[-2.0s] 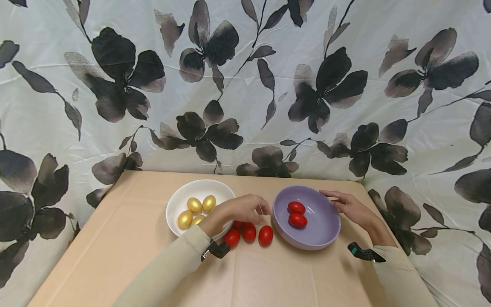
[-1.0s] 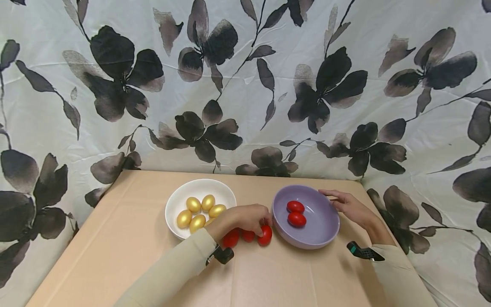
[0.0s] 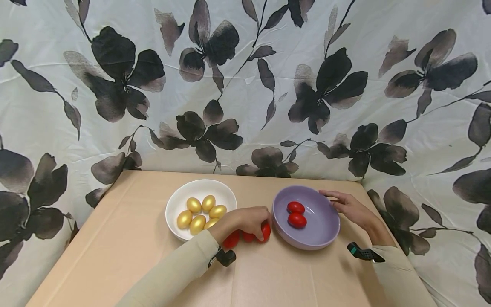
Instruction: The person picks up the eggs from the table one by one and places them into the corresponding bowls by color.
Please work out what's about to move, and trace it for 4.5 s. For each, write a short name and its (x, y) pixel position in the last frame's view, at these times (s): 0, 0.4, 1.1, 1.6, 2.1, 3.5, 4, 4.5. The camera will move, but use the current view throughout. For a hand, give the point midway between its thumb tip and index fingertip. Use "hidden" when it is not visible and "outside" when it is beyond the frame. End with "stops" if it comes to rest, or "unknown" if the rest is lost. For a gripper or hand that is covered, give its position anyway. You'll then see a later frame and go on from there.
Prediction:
red egg: (264, 232) (264, 222) (265, 209) (267, 206) (273, 204) (289, 212) (292, 214) (293, 217)
left hand: (265, 236) (267, 225) (268, 212) (269, 206) (275, 205) (292, 212) (296, 216) (297, 222)

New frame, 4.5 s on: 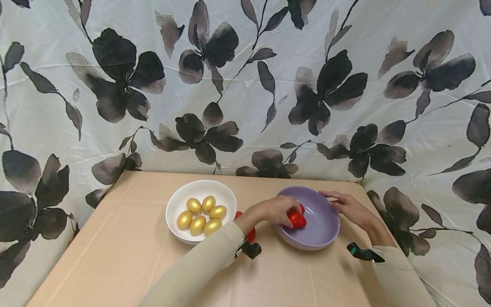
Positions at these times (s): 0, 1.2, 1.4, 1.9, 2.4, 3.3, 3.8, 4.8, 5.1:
red egg: (250, 234) (250, 234) (250, 234) (250, 234) (253, 233) (258, 232) (259, 232) (263, 226) (263, 221)
left hand: (296, 222) (279, 205) (274, 204) (267, 214) (264, 225) (263, 235) (264, 234) (267, 226) (267, 221)

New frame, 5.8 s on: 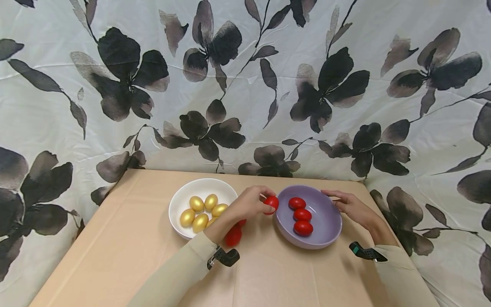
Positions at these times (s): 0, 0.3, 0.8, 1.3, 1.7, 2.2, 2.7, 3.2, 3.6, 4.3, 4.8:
red egg: (271, 205) (276, 201) (284, 200) (292, 200) (296, 200) (300, 202) (302, 204) (303, 205) (305, 208) (305, 214) (303, 217)
left hand: (274, 203) (279, 200) (288, 200) (295, 200) (299, 200) (303, 203) (305, 204) (307, 206) (309, 209) (308, 214) (304, 210)

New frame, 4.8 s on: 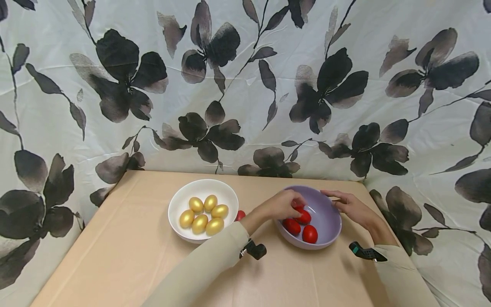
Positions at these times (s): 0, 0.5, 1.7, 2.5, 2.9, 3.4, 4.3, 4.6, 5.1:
red egg: (240, 216) hidden hidden (259, 221) (268, 224) (267, 221) (266, 216) (267, 213) (271, 208)
left hand: (302, 211) (288, 202) (268, 217) (264, 223) (267, 223) (270, 222) (268, 217) (269, 213) (274, 209)

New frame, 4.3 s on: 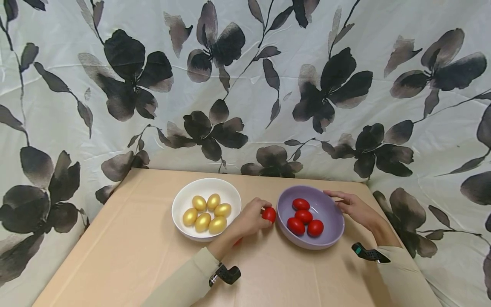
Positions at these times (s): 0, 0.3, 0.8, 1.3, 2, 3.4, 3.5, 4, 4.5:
red egg: (269, 215) (269, 212) (274, 207) (282, 204) (292, 204) (298, 209) (297, 210) (291, 219) (291, 219)
left hand: (271, 216) (272, 212) (277, 208) (284, 206) (295, 205) (300, 211) (300, 211) (293, 206) (278, 203)

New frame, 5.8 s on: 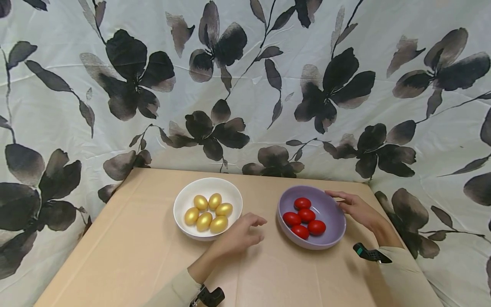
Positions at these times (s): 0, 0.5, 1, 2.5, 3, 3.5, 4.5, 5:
red egg: hidden hidden hidden (242, 250) (247, 250) (259, 238) (277, 214) (283, 209)
left hand: (264, 230) (257, 235) (254, 237) (243, 254) (251, 253) (263, 240) (280, 216) (287, 211)

